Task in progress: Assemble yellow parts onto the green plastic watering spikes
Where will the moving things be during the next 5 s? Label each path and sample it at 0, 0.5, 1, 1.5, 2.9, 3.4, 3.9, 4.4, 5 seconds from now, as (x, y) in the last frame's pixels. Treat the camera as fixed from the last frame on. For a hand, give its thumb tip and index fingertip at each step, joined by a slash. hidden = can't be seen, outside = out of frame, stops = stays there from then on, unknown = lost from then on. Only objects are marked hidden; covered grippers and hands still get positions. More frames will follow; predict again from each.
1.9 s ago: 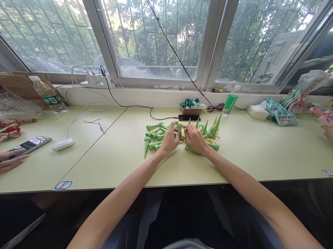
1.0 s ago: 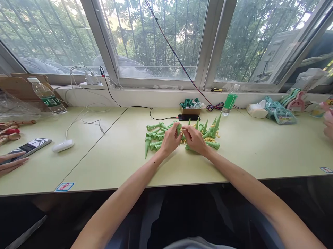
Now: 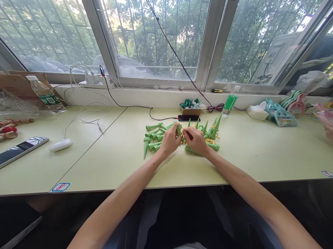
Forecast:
left hand: (181, 134)/(181, 127) (181, 135)/(182, 128) (181, 136)/(183, 131) (181, 136)/(183, 134) (185, 135)/(181, 129) (185, 134)/(181, 130) (185, 132)/(180, 132) (185, 131)/(178, 134) (185, 131)/(178, 135)

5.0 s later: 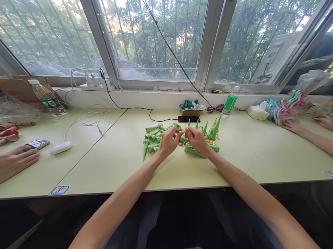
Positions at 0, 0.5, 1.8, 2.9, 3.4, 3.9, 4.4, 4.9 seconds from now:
left hand: (185, 132)/(178, 136) (184, 131)/(178, 134) (183, 130)/(176, 134) (177, 124)/(175, 128) (178, 127)/(178, 128) stops
right hand: (186, 129)/(186, 136) (186, 129)/(180, 127) (184, 131)/(179, 128) (182, 133)/(178, 128) (184, 130)/(181, 129) stops

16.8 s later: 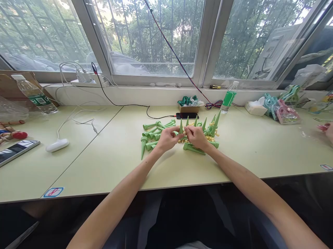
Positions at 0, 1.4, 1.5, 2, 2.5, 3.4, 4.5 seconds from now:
left hand: (186, 134)/(182, 137) (182, 128)/(180, 129) (181, 128)/(180, 130) (182, 128)/(180, 131) (181, 125)/(181, 129) (183, 126)/(181, 128) (179, 123)/(181, 129)
right hand: (184, 127)/(190, 136) (180, 131)/(179, 131) (180, 132)/(179, 132) (180, 133)/(186, 138) (180, 132)/(187, 138) (181, 131)/(188, 138) (182, 130)/(190, 136)

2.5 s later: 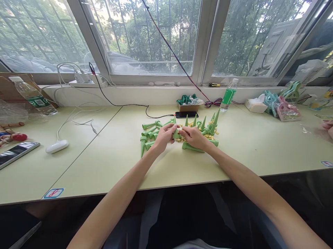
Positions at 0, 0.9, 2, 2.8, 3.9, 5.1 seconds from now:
green plastic watering spike: (176, 132) (177, 130) (178, 130) (177, 128) (182, 129) (178, 127)
left hand: (180, 124)/(180, 128) (182, 125)/(180, 127) (178, 122)/(181, 128) (180, 125)/(175, 127) (186, 135)/(181, 128) (177, 121)/(178, 128)
right hand: (179, 131)/(187, 137) (180, 130)/(188, 137) (182, 129)/(190, 135) (183, 125)/(190, 133) (184, 123)/(191, 133) (183, 126)/(187, 134)

